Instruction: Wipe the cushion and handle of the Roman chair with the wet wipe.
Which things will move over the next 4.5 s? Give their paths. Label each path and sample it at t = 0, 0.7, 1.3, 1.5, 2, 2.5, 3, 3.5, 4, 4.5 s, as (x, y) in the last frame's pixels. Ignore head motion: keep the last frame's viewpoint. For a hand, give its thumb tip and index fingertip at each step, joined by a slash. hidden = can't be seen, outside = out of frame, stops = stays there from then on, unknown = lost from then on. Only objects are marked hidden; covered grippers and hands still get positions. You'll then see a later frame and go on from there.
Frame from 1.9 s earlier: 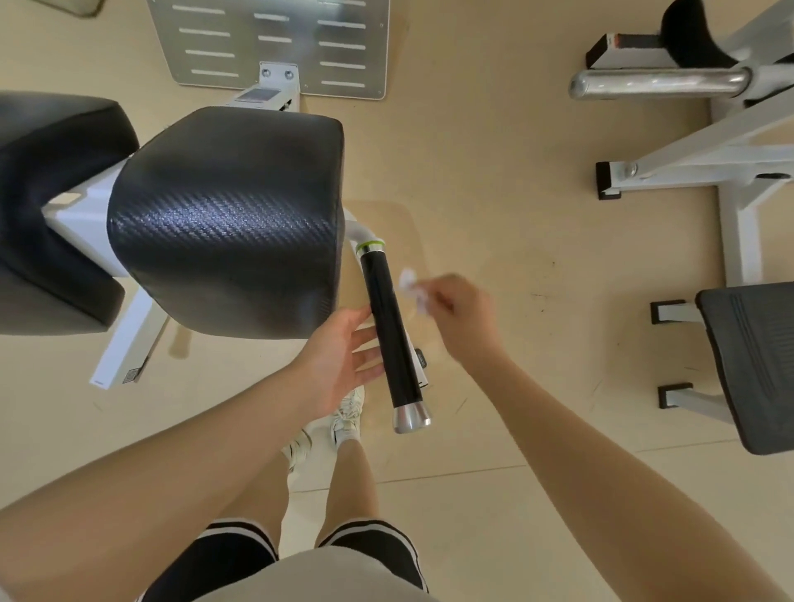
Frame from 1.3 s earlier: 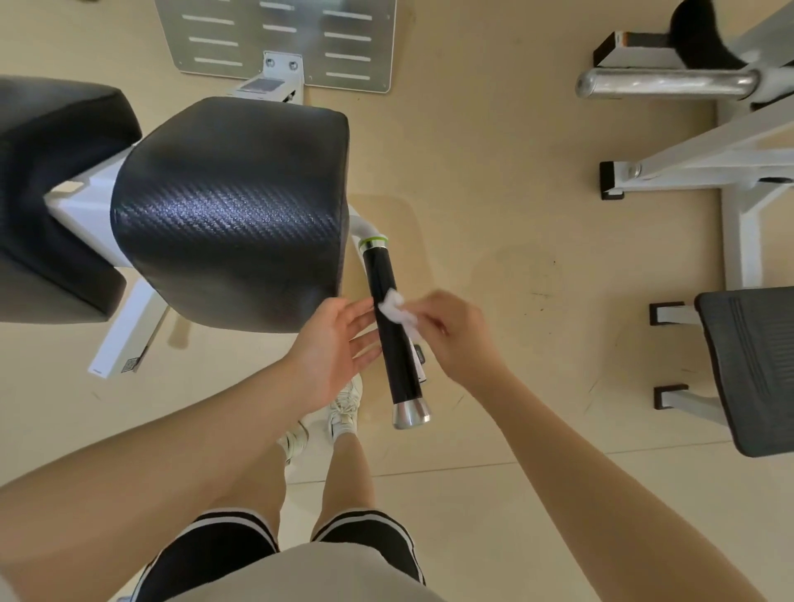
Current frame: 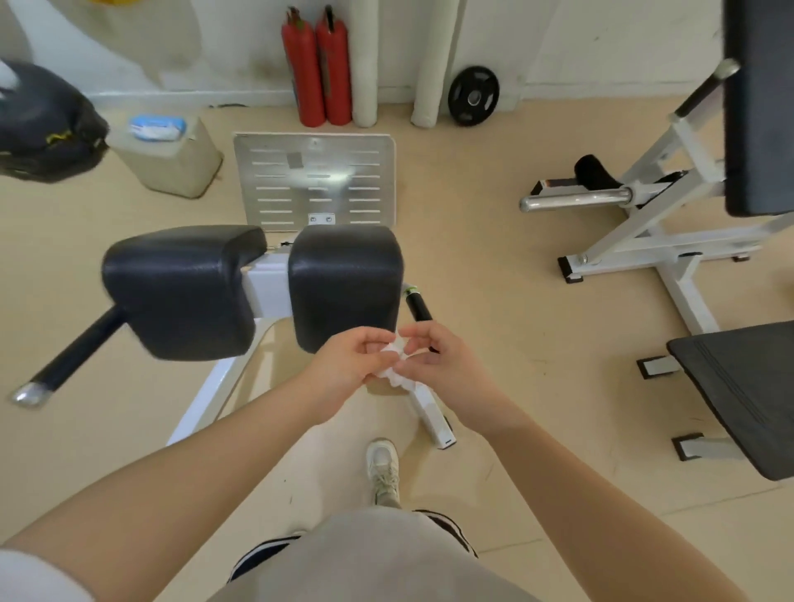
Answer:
white wet wipe: (397, 362) (234, 395) (238, 287) (232, 260) (257, 231) (267, 230) (183, 226) (131, 240) (113, 266) hidden
left hand: (398, 353)/(396, 335) (153, 399)/(157, 373) (190, 291)/(186, 245) (193, 289)/(187, 251) (210, 224)/(213, 205) (193, 213)/(199, 216) (166, 225)/(173, 228) (120, 240)/(130, 235) (134, 284)/(125, 272) (66, 364)/(68, 342)
right hand: (391, 362)/(394, 336) (250, 391)/(234, 379) (243, 286)/(228, 286) (243, 256)/(234, 256) (265, 240)/(251, 232) (273, 234)/(266, 240) (182, 221)/(179, 226) (128, 235)/(129, 247) (111, 253)/(112, 263) (107, 329)/(112, 332)

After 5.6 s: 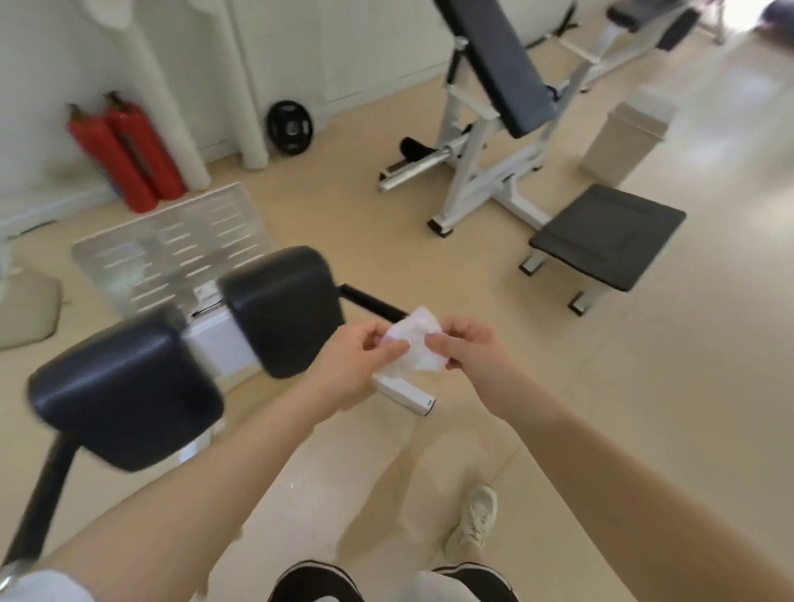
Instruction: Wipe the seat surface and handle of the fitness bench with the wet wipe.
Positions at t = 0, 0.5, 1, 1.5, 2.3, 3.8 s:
white wet wipe: (414, 343) (603, 241) (574, 115) (583, 42) (553, 12) outside
left hand: (408, 344)/(400, 348) (583, 238)/(588, 242) (566, 109)/(567, 106) (568, 46)/(566, 46) (550, 6)/(548, 9) (475, 18)/outside
right hand: (425, 342)/(422, 342) (618, 231)/(627, 227) (589, 117)/(585, 114) (597, 32)/(602, 32) outside outside

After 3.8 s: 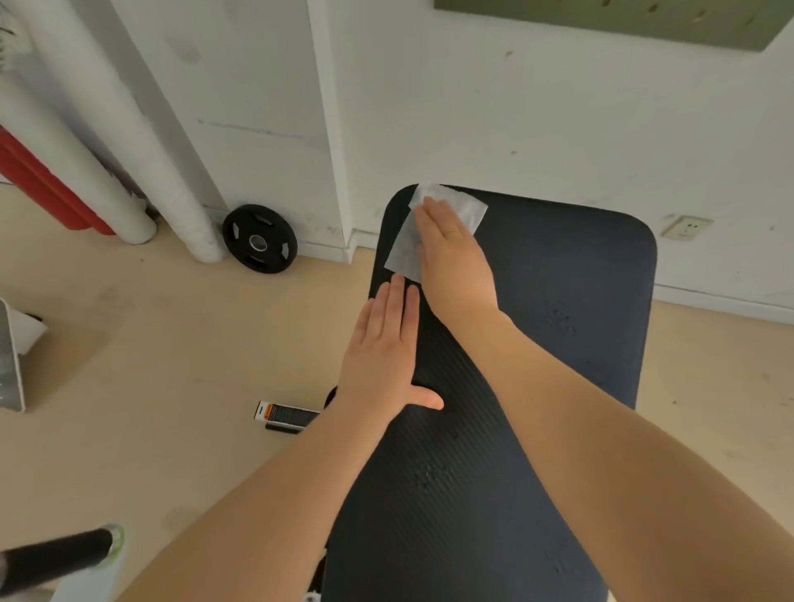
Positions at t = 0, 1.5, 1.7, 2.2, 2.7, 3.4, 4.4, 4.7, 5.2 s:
white wet wipe: (429, 230) (588, 247) (510, 237) (627, 255) (554, 281) (558, 331) (495, 540) (540, 528) (583, 515)
left hand: (446, 398)/(410, 279) (447, 389)/(411, 279) (446, 390)/(411, 279) (445, 393)/(411, 281) (444, 393)/(411, 280) (447, 387)/(416, 283) (437, 494)/(447, 475) (515, 516)/(507, 481) (538, 537)/(548, 439)
right hand: (430, 247)/(425, 197) (551, 270)/(587, 225) (461, 274)/(494, 219) (578, 273)/(614, 238) (567, 308)/(602, 261) (585, 309)/(575, 305) (553, 528)/(539, 535) (559, 536)/(571, 541) (609, 477)/(608, 448)

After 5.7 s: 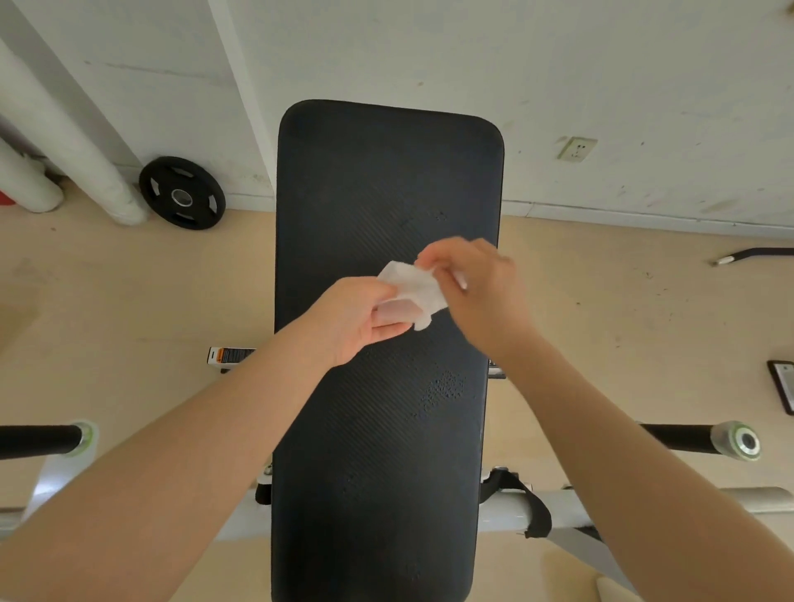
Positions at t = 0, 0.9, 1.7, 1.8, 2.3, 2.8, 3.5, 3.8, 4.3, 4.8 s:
white wet wipe: (412, 293) (489, 197) (459, 203) (407, 203) (369, 193) (307, 186) (316, 230) (313, 239) (328, 240) (337, 255)
left hand: (398, 287)/(413, 283) (362, 287)/(333, 201) (357, 289)/(322, 200) (356, 291)/(320, 201) (339, 278)/(319, 198) (259, 278)/(238, 215) (289, 282)/(285, 232) (300, 289)/(282, 228) (312, 312)/(288, 232) (312, 313)/(289, 233)
right hand: (443, 266)/(421, 261) (507, 207)/(489, 192) (459, 220)/(458, 193) (408, 221)/(403, 191) (363, 215)/(368, 165) (296, 209)/(289, 157) (327, 256)/(316, 220) (332, 247)/(321, 226) (352, 273)/(329, 243) (359, 273)/(343, 243)

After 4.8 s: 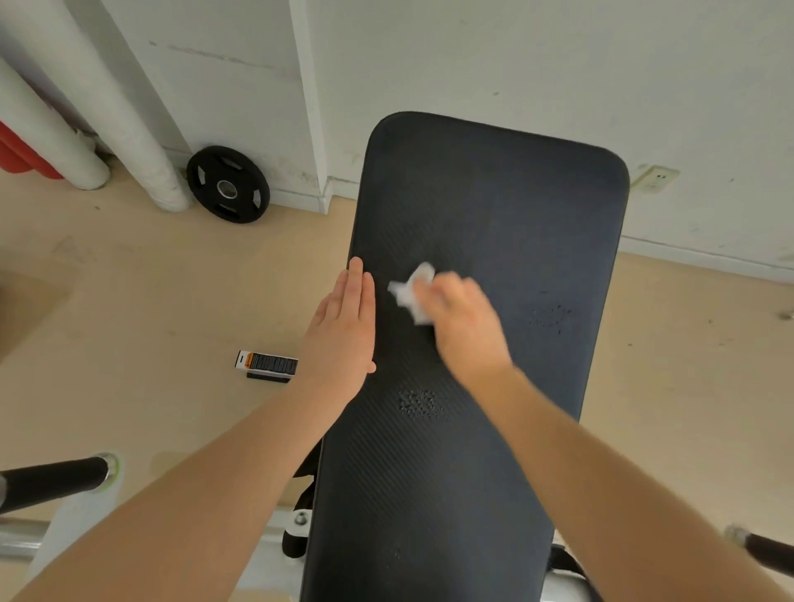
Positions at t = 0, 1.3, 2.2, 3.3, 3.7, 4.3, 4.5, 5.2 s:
white wet wipe: (413, 293) (461, 296) (509, 302) (548, 326) (599, 217) (556, 226) (490, 331) (352, 322)
left hand: (378, 358)/(365, 265) (420, 357)/(423, 251) (420, 350)/(424, 249) (479, 378)/(481, 275) (479, 375)/(480, 274) (482, 374)/(482, 272) (486, 370)/(483, 271) (330, 370)/(329, 312)
right hand: (436, 317)/(423, 280) (491, 288)/(468, 290) (530, 316)/(506, 314) (559, 341)/(547, 345) (612, 221)/(597, 239) (567, 230)/(555, 245) (497, 343)/(489, 334) (378, 325)/(362, 322)

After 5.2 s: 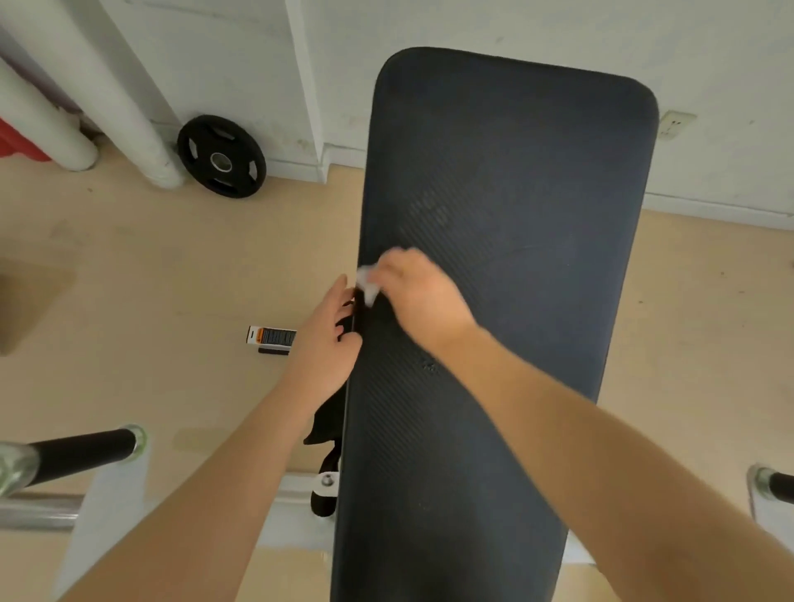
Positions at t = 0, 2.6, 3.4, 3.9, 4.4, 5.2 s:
white wet wipe: (367, 283) (444, 358) (480, 299) (488, 346) (511, 363) (568, 247)
left hand: (349, 333)/(343, 274) (397, 364)/(397, 289) (401, 364)/(402, 289) (453, 382)/(441, 283) (463, 362)/(474, 289) (469, 376)/(476, 293)
right hand: (394, 285)/(378, 282) (468, 367)/(453, 366) (493, 312)/(488, 313) (503, 366)/(502, 359) (537, 371)/(527, 367) (586, 256)/(568, 260)

